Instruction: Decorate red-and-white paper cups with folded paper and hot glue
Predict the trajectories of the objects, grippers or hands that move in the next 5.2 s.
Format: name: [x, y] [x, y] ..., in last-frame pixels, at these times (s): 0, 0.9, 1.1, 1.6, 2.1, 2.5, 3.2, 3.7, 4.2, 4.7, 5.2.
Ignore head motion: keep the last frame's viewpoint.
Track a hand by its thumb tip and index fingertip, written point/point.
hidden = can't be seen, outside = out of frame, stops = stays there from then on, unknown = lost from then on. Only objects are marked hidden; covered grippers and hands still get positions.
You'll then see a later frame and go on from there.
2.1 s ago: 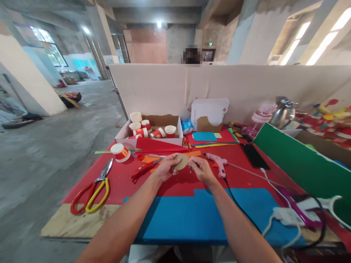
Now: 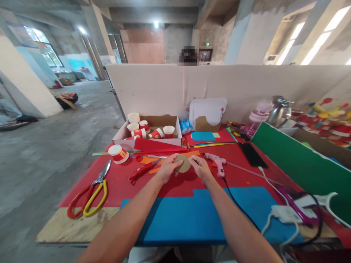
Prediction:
round cardboard disc: [183, 164] [181, 161] [182, 162] [182, 160] [180, 159] [181, 159] [182, 155] [178, 163] [178, 158] [179, 161] [183, 160]
left hand: [186, 160]/[185, 158] [181, 155]/[182, 156] [182, 155]/[182, 157] [186, 158]/[183, 160] [184, 156]/[182, 159] [186, 158]/[184, 161] [181, 157]/[178, 156] [182, 156]/[181, 158] [181, 153]/[179, 155] [182, 154]/[181, 158] [185, 154]/[185, 158]
right hand: [187, 158]/[193, 164] [190, 155]/[192, 162] [185, 157]/[189, 165] [190, 154]/[192, 163] [190, 156]/[191, 161] [187, 157]/[192, 165] [192, 156]/[193, 162] [184, 159]/[189, 166] [194, 153]/[195, 158] [184, 157]/[187, 164] [190, 153]/[190, 162]

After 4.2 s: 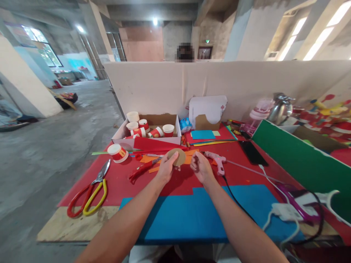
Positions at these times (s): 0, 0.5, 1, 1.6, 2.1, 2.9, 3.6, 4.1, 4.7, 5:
left hand: [181, 151]/[179, 154] [181, 153]/[180, 157] [184, 152]/[185, 156] [180, 153]/[180, 154] [179, 152]/[179, 154] [179, 154]/[179, 158] [179, 153]/[179, 155] [180, 155]/[181, 161] [179, 153]/[179, 155] [179, 154]/[179, 156]
right hand: [194, 151]/[194, 157] [184, 155]/[186, 163] [190, 151]/[190, 160] [185, 155]/[187, 161] [185, 156]/[187, 160] [185, 159]/[186, 162] stops

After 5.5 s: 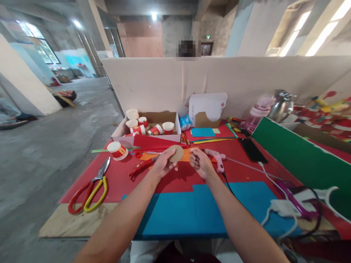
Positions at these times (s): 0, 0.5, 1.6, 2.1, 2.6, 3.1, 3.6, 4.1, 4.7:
round cardboard disc: [175, 153] [177, 154] [180, 156] [178, 153] [178, 155] [182, 156] [171, 148] [182, 157] [177, 177]
left hand: [177, 149]/[178, 152] [179, 149]/[179, 152] [183, 152]/[183, 154] [181, 150]/[182, 151] [181, 151]/[182, 153] [182, 151]/[183, 153] [172, 145]/[172, 148] [184, 155]/[182, 154] [181, 169]/[176, 170]
right hand: [192, 151]/[192, 152] [189, 153]/[192, 157] [188, 157]/[191, 158] [186, 156]/[189, 156] [186, 155]/[188, 158] [185, 157]/[187, 159] [187, 154]/[187, 152] [186, 155]/[188, 158] [192, 166]/[193, 172]

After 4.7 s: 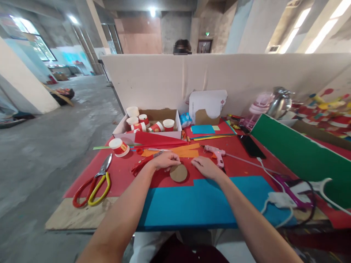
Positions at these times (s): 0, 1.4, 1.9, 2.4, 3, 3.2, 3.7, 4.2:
round cardboard disc: [178, 172] [187, 167] stops
pink hot glue gun: [217, 153] [215, 152] [218, 145] [209, 144] [200, 154] [202, 155] stops
left hand: [183, 164]/[177, 166] [175, 165]/[184, 169] [174, 166]/[184, 170] stops
right hand: [193, 162]/[194, 167] [216, 155]/[214, 156] [217, 152]/[218, 154] [206, 148]/[207, 154] [201, 157]/[200, 162] [203, 159]/[204, 164] [204, 162]/[202, 161] [204, 161]/[200, 159]

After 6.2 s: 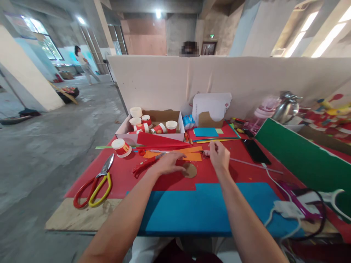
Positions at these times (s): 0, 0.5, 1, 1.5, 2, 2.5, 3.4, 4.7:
round cardboard disc: [189, 170] [189, 170] [187, 168] [190, 153] [198, 150] [199, 150] hidden hidden
red-and-white paper cup: [121, 148] [121, 148] [121, 148] [121, 148] [123, 149] [184, 140] [188, 150] [184, 147]
left hand: [184, 169]/[186, 158] [188, 178]/[190, 157] [187, 177]/[188, 152] [193, 161]/[185, 136] [125, 146]/[118, 139] [183, 144]/[176, 129] [186, 153]/[180, 136] [186, 153]/[177, 134]
right hand: [211, 143]/[209, 150] [201, 149]/[199, 156] unknown

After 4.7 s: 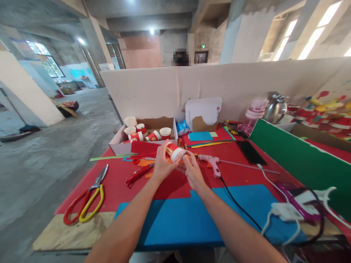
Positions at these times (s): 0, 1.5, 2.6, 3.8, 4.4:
pink hot glue gun: [211, 161] [211, 161] [211, 161] [206, 147] [203, 145]
red-and-white paper cup: [175, 153] [180, 161] [172, 152] stops
left hand: [178, 158]/[169, 140] [186, 164]/[187, 155] [175, 160]/[170, 142] [171, 157]/[168, 143] [171, 157]/[168, 144]
right hand: [185, 154]/[185, 151] [188, 154]/[181, 155] [211, 166]/[214, 166] [202, 148]/[206, 155] [199, 147]/[204, 153]

